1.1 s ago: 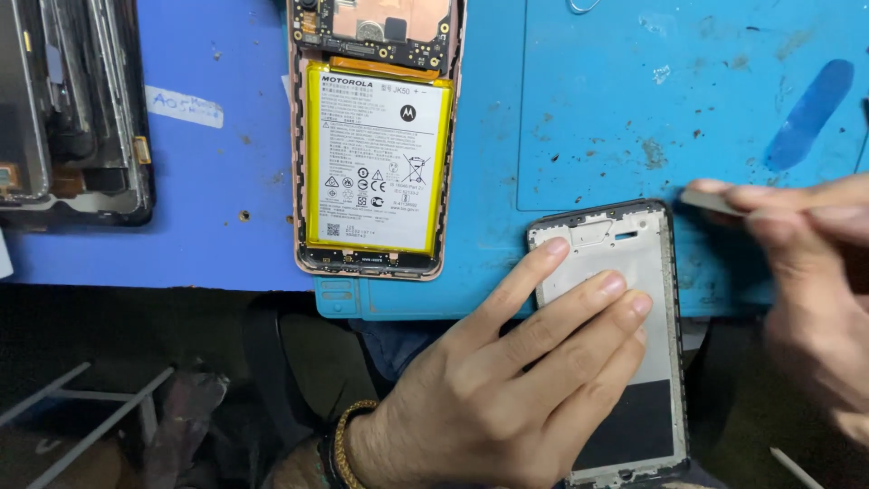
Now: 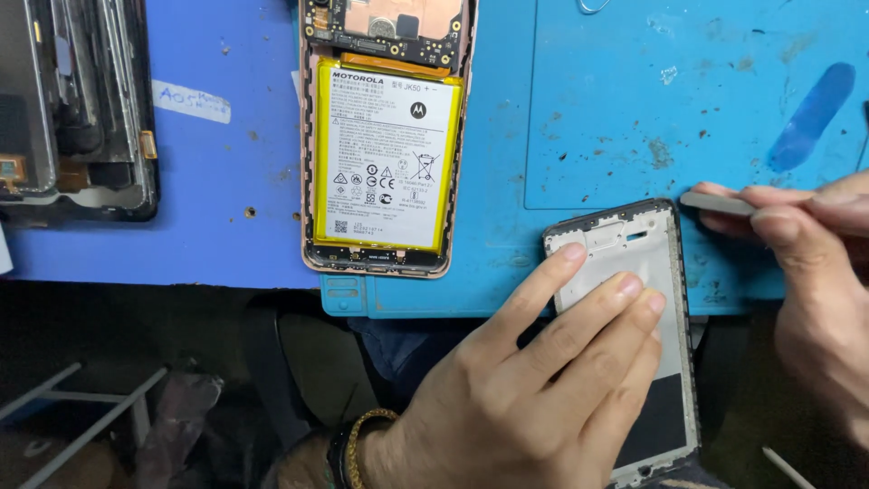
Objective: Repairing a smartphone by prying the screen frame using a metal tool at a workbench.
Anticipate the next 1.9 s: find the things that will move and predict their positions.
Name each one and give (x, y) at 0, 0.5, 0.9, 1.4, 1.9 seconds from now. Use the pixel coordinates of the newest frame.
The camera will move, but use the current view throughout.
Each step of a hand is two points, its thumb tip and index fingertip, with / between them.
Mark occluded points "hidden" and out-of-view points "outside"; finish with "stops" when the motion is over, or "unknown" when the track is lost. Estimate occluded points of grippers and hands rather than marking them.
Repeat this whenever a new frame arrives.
flat metal pry tool: (730, 206) (717, 208) (715, 215) (718, 218) (710, 217)
right hand: (778, 200)/(784, 205) (758, 207)/(747, 207) (756, 215)/(737, 216) (762, 213)/(743, 216) (745, 221)/(718, 214)

